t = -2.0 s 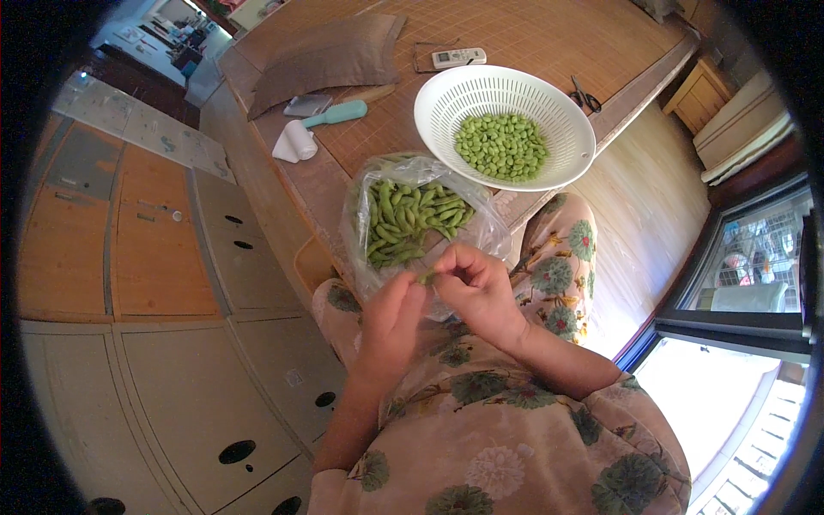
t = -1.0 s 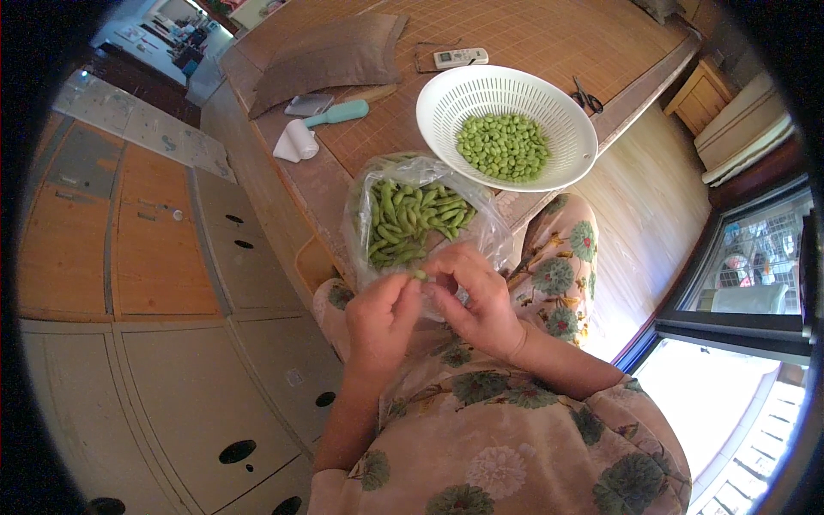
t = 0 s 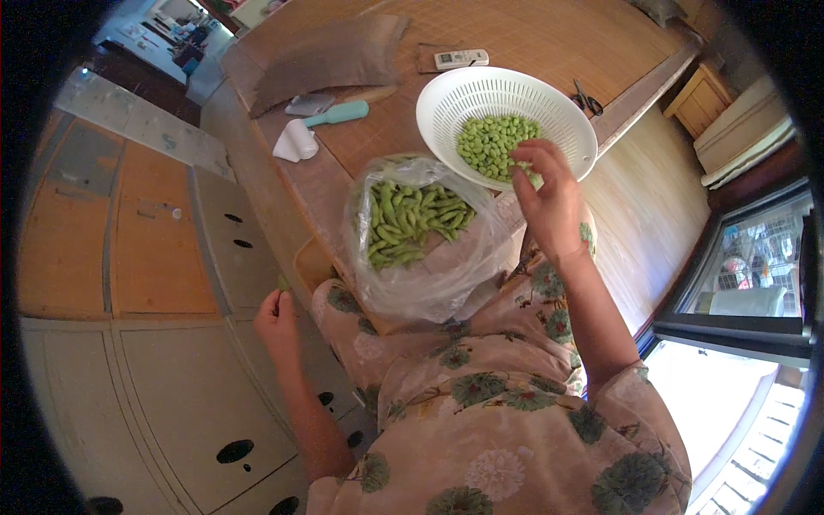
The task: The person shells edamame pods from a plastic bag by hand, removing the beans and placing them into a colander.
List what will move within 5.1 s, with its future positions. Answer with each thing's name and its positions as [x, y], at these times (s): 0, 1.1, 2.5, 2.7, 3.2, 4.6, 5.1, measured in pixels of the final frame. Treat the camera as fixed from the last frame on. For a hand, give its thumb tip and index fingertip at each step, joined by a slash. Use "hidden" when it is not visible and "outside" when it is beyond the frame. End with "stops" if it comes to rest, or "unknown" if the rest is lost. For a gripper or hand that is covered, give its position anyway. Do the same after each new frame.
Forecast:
green edamame pod: [407, 257] [409, 256] [424, 279] [428, 277] [426, 278] [420, 272] [426, 274]
left hand: [285, 295]/[283, 291] [395, 271]/[395, 267] [421, 296]/[415, 285] [424, 295]/[417, 284] [428, 294]/[421, 285] [419, 285]/[410, 295] [418, 284]/[425, 292]
right hand: [523, 172]/[521, 154] [453, 259]/[446, 246] [435, 286]/[428, 281] [436, 284]/[432, 279] [436, 281]/[431, 278] [431, 287]/[429, 269] [499, 189]/[495, 167]

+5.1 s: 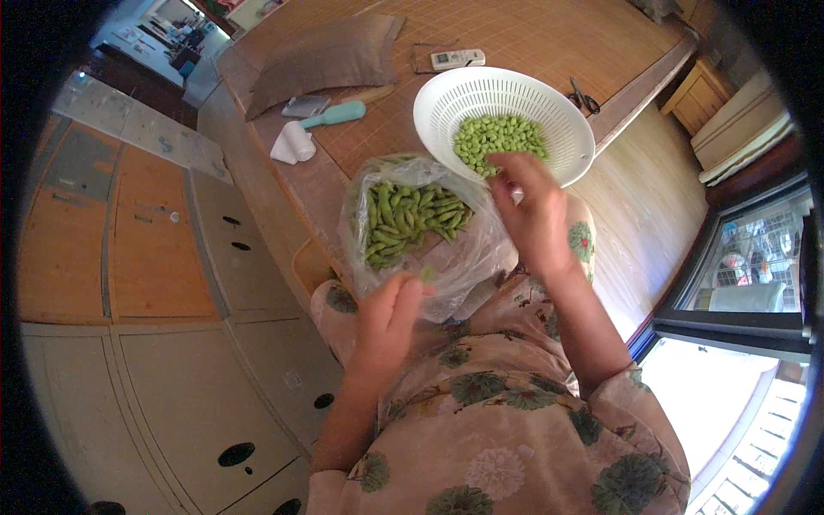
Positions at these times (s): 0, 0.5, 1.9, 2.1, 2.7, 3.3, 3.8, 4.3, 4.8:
green edamame pod: [426, 274] [422, 270] [431, 278] [430, 280] [422, 266] [421, 270] [426, 272] [348, 270] hidden
left hand: [418, 284]/[425, 292] [425, 297]/[428, 285] [409, 279]/[427, 300] [409, 282]/[430, 302] [412, 285]/[418, 294] [409, 283]/[409, 294] [414, 282]/[411, 290] [337, 282]/[353, 297] [288, 286]/[288, 280]
right hand: [497, 189]/[494, 167] [434, 282]/[431, 269] [440, 286]/[428, 279] [442, 285]/[428, 277] [443, 277]/[443, 260] [431, 295]/[434, 282] [434, 294]/[441, 282] [524, 164]/[521, 151] [498, 215]/[492, 194]

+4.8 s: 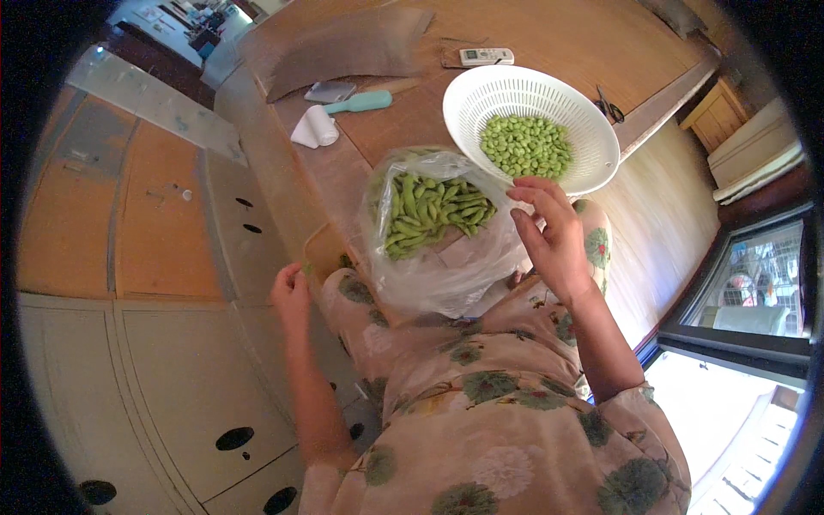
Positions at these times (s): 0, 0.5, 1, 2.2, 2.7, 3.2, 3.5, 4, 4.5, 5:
green edamame pod: hidden hidden hidden hidden hidden hidden hidden [425, 244] [441, 267] [444, 276]
left hand: [300, 272]/[299, 266] [382, 253]/[380, 242] [419, 240]/[414, 233] [433, 286]/[436, 285] [308, 274]/[300, 260] [413, 254]/[411, 243] [423, 253]/[419, 242] [420, 246]/[422, 248] [432, 270]/[433, 254] [436, 287]/[437, 277]
right hand: [521, 214]/[516, 193] [491, 249]/[487, 239] [484, 263]/[480, 256] [466, 266]/[454, 261] [485, 249]/[475, 246] [482, 253]/[472, 249] [488, 251]/[477, 248] [473, 264]/[465, 254] [452, 284]/[452, 279] [457, 280]/[451, 268]

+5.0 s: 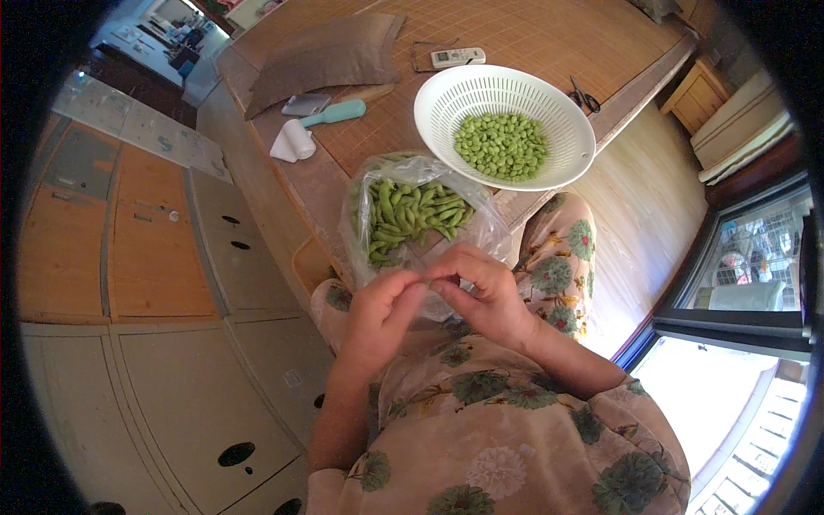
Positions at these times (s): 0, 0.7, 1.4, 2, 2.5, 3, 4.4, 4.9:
green edamame pod: [426, 279] [432, 286] [436, 284] [433, 285] [436, 283] [428, 284] [307, 279] hidden
left hand: [419, 291]/[420, 282] [429, 300]/[425, 280] [426, 297]/[426, 281] [428, 295]/[429, 288] [426, 292]/[429, 287] [419, 287]/[426, 279] [306, 295]/[305, 281] [291, 284]/[287, 274]
right hand: [439, 283]/[432, 272] [442, 289]/[438, 285] [444, 289]/[442, 285] [438, 290]/[440, 286] [441, 286]/[444, 284] [438, 294]/[442, 290] [521, 161]/[516, 139] [480, 222]/[473, 207]

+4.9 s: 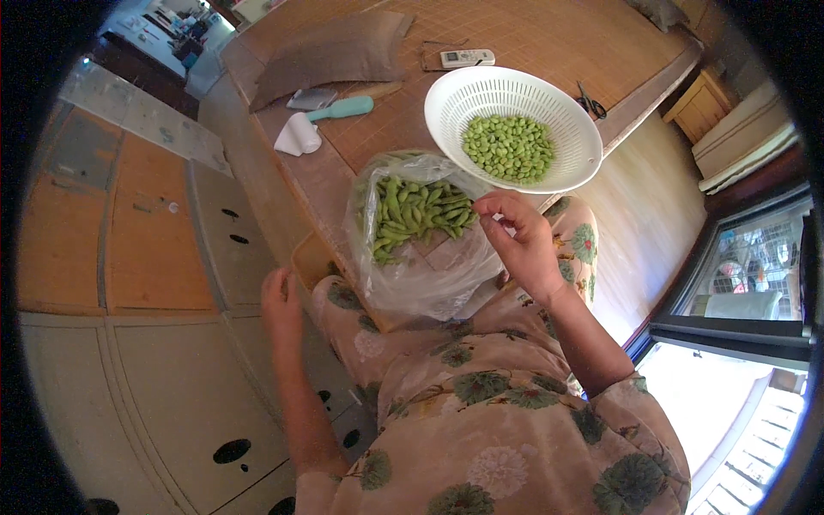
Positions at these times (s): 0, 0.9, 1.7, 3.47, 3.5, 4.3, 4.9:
green edamame pod: hidden [410, 250] [455, 241] [453, 247] [454, 247] [435, 266] [440, 285]
left hand: [295, 277]/[291, 267] [400, 248]/[403, 246] [415, 266]/[417, 252] [371, 251]/[373, 242] [357, 251]/[358, 243] [327, 260]/[328, 247] [430, 299]/[428, 292]
right hand: [491, 223]/[485, 207] [458, 265]/[455, 251] [464, 259]/[462, 248] [464, 262]/[462, 252] [465, 261]/[462, 251] [445, 279]/[444, 271] [453, 291]/[445, 285]

